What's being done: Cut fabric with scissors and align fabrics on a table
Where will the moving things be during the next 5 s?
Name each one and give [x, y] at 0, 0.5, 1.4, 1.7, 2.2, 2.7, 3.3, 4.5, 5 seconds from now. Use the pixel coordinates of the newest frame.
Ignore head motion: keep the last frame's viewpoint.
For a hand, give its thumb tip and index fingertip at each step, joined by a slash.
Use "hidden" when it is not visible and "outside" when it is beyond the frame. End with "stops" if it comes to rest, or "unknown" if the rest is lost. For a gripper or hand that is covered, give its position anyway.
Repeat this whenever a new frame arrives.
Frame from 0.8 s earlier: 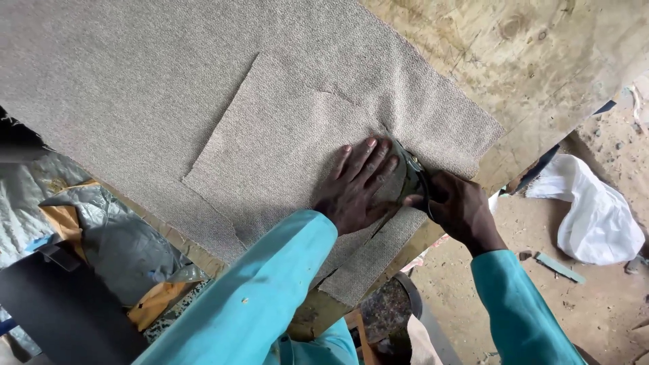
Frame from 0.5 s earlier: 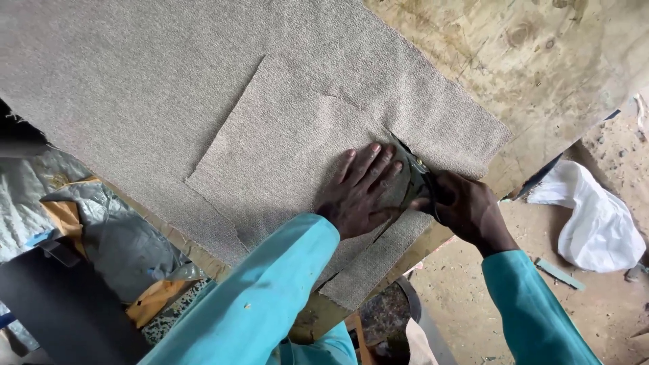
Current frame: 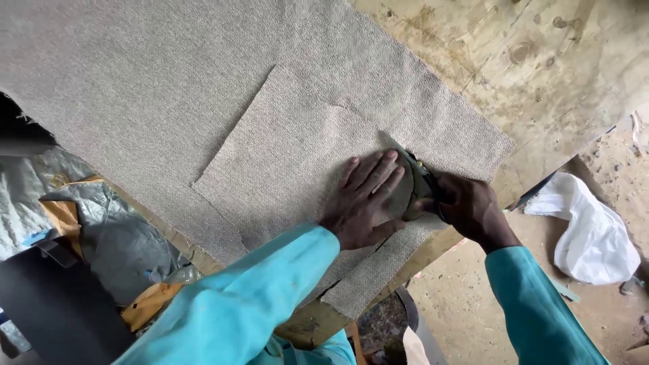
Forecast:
black-handled metal scissors: [421, 169] [413, 162] [404, 150] [403, 144] [400, 139] [398, 132] [391, 124] [368, 121] [364, 120]
left hand: [408, 226]/[403, 167] [379, 180]/[372, 136] [380, 182]/[372, 137] [380, 181]/[372, 137] [380, 182]/[374, 139] [380, 181]/[374, 137] [348, 148]/[326, 110] [340, 145]/[321, 106] [341, 145]/[321, 107]
right hand: [417, 205]/[440, 198] [398, 198]/[423, 184] [400, 185]/[423, 170] [402, 179]/[426, 165] [396, 173]/[420, 158] [397, 163]/[420, 147] [397, 155]/[418, 140] [370, 150]/[393, 146] [366, 148]/[387, 144]

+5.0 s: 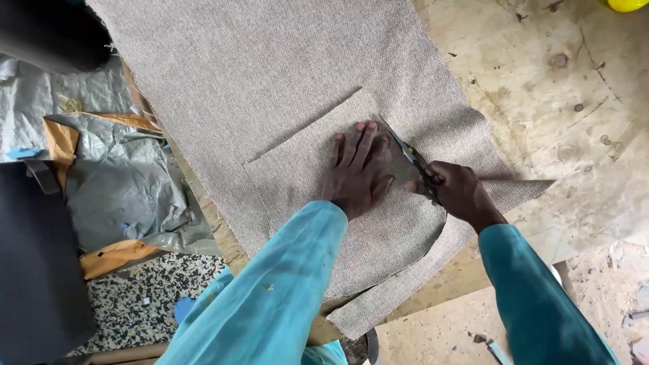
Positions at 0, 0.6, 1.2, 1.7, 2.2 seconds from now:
black-handled metal scissors: [417, 160] [387, 215] [259, 249] [188, 233] [221, 197]
left hand: [393, 175]/[387, 136] [387, 179]/[379, 138] [281, 154]/[283, 122] [261, 172]/[254, 161] [252, 171]/[252, 170]
right hand: [410, 185]/[428, 188] [371, 232]/[366, 242] [240, 253]/[229, 262] [166, 235]/[158, 244] [202, 192]/[190, 205]

